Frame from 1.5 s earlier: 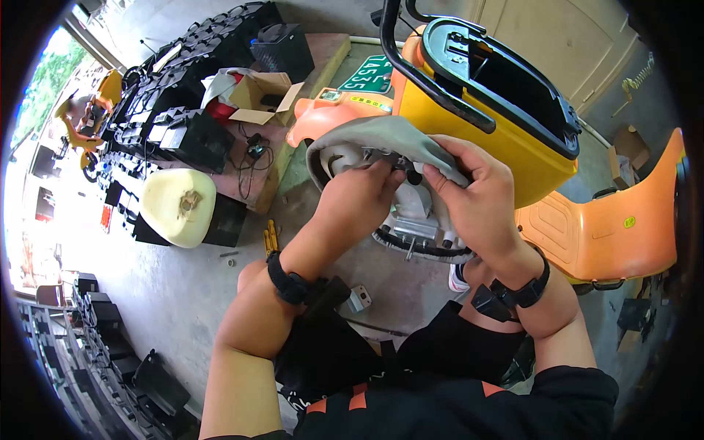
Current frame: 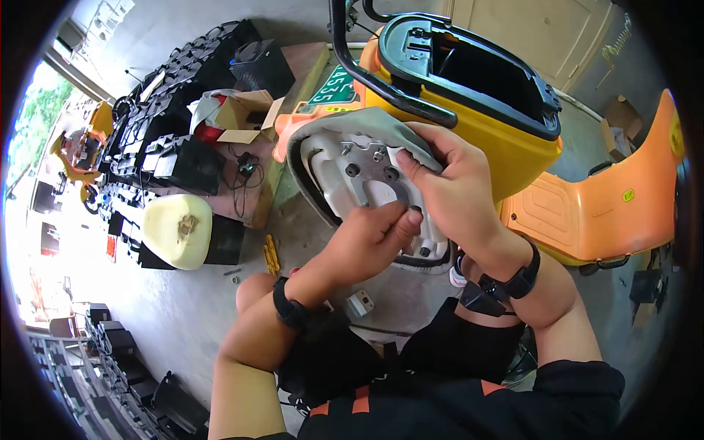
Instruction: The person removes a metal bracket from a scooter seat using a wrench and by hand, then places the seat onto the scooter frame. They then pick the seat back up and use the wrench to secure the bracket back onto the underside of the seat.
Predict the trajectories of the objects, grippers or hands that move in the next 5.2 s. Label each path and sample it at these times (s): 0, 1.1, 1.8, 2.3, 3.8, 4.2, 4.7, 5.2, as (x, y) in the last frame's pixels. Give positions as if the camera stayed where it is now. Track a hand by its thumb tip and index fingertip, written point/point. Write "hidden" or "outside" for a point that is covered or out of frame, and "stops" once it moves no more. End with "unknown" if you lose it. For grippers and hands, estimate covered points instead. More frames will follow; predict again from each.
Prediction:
gray scooter seat: (376, 187) (361, 195) (363, 195) (377, 187) (367, 193) stops
black ring wrench: (415, 211) (392, 211) (385, 217) (376, 177) (405, 228) (359, 185) (358, 180) (371, 174)
left hand: (416, 218)/(402, 234) (359, 167)/(383, 178) (368, 170)/(384, 200) (379, 182)/(370, 187) (372, 174)/(397, 203) (342, 160)/(367, 184) (351, 169)/(366, 164) (362, 165)/(383, 178)
right hand: (402, 156)/(402, 132) (389, 171)/(383, 148) (397, 163)/(394, 139) (399, 162)/(399, 134) (396, 163)/(393, 143) stops

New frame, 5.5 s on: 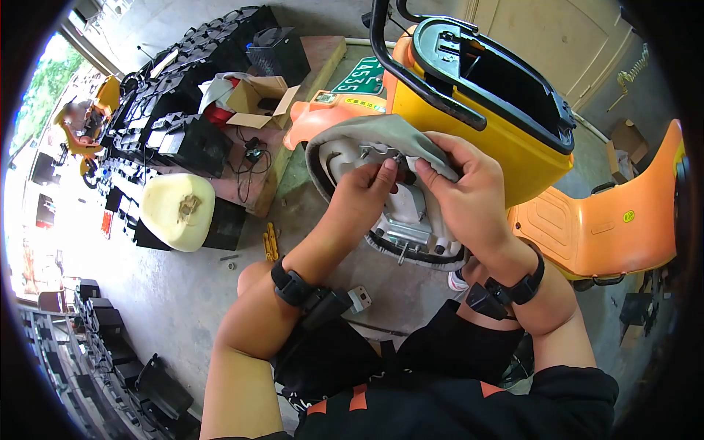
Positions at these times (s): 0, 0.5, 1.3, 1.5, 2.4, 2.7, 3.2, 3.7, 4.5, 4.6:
black ring wrench: (398, 167) (396, 185) (409, 210) (409, 217) (407, 199) (380, 176) (396, 185) (389, 175) (381, 186) (375, 193)
left hand: (392, 160)/(397, 186) (393, 166)/(397, 183) (389, 160)/(406, 177) (407, 168)/(418, 186) (375, 158)/(396, 170) (371, 148)/(385, 157) (363, 151)/(379, 159) (352, 153)/(366, 158) (368, 159)/(380, 144) (375, 157)/(384, 149)
right hand: (420, 164)/(421, 141) (412, 179)/(413, 152) (424, 164)/(423, 142) (425, 161)/(426, 140) (421, 164)/(424, 139) (420, 164)/(422, 139) (422, 161)/(426, 135) stops

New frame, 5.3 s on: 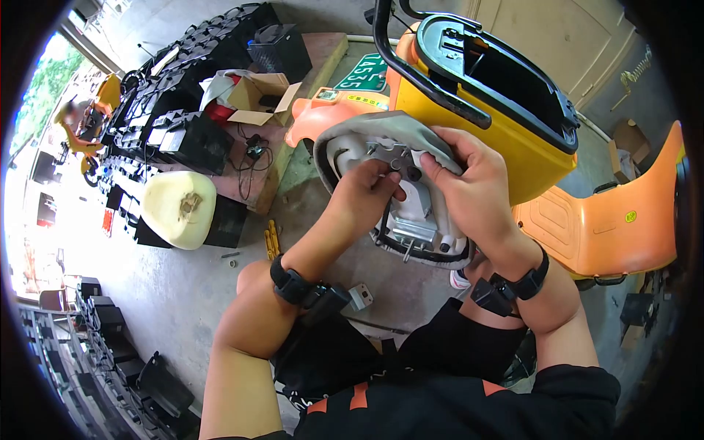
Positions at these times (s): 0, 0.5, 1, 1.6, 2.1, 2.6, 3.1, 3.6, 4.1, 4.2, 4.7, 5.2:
black ring wrench: (388, 205) (390, 202) (391, 173) (393, 168) (395, 167) (396, 169) (392, 168) (389, 170) (391, 171) (391, 172) (387, 173) (409, 200)
left hand: (396, 177)/(397, 180) (400, 174)/(399, 194) (400, 172)/(393, 189) (400, 174)/(388, 177) (401, 179)/(393, 189) (405, 178)/(389, 191) (402, 181)/(383, 182) (396, 175)/(377, 176) (401, 177)/(391, 169) (401, 178)/(389, 170) (398, 172)/(383, 174) (394, 170)/(388, 182)
right hand: (426, 157)/(428, 134) (422, 166)/(424, 142) (424, 165)/(426, 141) (429, 158)/(430, 135) (424, 166)/(425, 141) (424, 167)/(424, 142) (422, 169)/(422, 144) (418, 171)/(421, 144) (417, 174)/(420, 147) (417, 174)/(421, 148) (412, 175)/(416, 149) (409, 177)/(412, 151)

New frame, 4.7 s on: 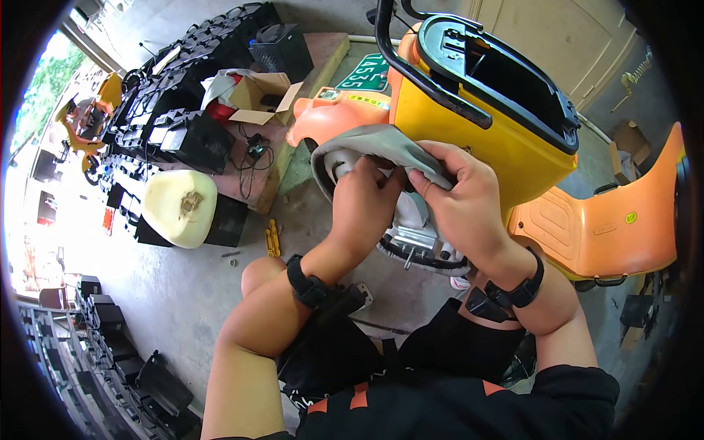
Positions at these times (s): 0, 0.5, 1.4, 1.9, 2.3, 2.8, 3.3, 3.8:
black ring wrench: (388, 173) (410, 200) (387, 177) (383, 175) (382, 175) (415, 203) (411, 203) (401, 205)
left hand: (400, 172)/(385, 173) (396, 169)/(389, 182) (401, 169)/(391, 177) (397, 167)/(393, 176) (397, 167)/(393, 176) (395, 166)/(398, 184) (396, 167)/(395, 181) (399, 168)/(393, 180)

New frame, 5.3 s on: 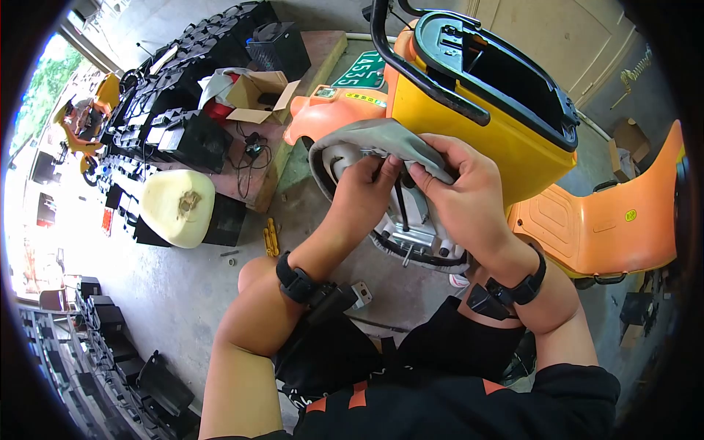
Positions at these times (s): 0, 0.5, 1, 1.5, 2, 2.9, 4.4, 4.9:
gray scooter seat: (396, 192) (393, 193) (394, 193) (396, 193) (397, 189) (393, 176) (373, 264) (406, 274)
black ring wrench: (400, 200) (399, 202) (394, 203) (389, 203) (397, 176) (379, 209) (279, 143) (251, 153)
left hand: (398, 159)/(393, 175) (394, 160)/(398, 178) (395, 158)/(399, 178) (392, 159)/(396, 176) (400, 157)/(397, 190) (381, 164)/(403, 184) (286, 141)/(302, 154) (253, 148)/(275, 159)

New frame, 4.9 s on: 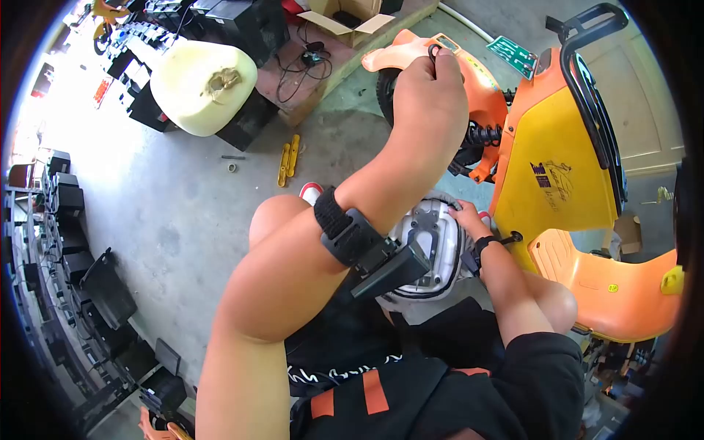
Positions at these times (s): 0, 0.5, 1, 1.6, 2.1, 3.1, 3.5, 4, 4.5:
black ring wrench: (435, 54) (415, 53) (394, 53) (417, 125) (406, 42) (395, 44) (407, 52) (405, 55) (441, 118)
silver metal bracket: hidden hidden hidden (384, 221) (418, 194) (413, 206) stops
left hand: (448, 52)/(458, 78) (399, 36)/(426, 57) (409, 55)/(421, 79) (407, 46)/(415, 61) (423, 52)/(429, 65) (413, 49)/(419, 65) (426, 60)/(430, 74) (425, 62)/(430, 78) (423, 50)/(437, 69)
right hand: (447, 210)/(448, 203) (416, 210)/(421, 198) (361, 255)/(353, 241) (396, 224)/(378, 204) (420, 198)/(422, 194) (423, 201)/(419, 197) (426, 199)/(422, 195) (424, 201)/(422, 198) (420, 180)/(424, 168)

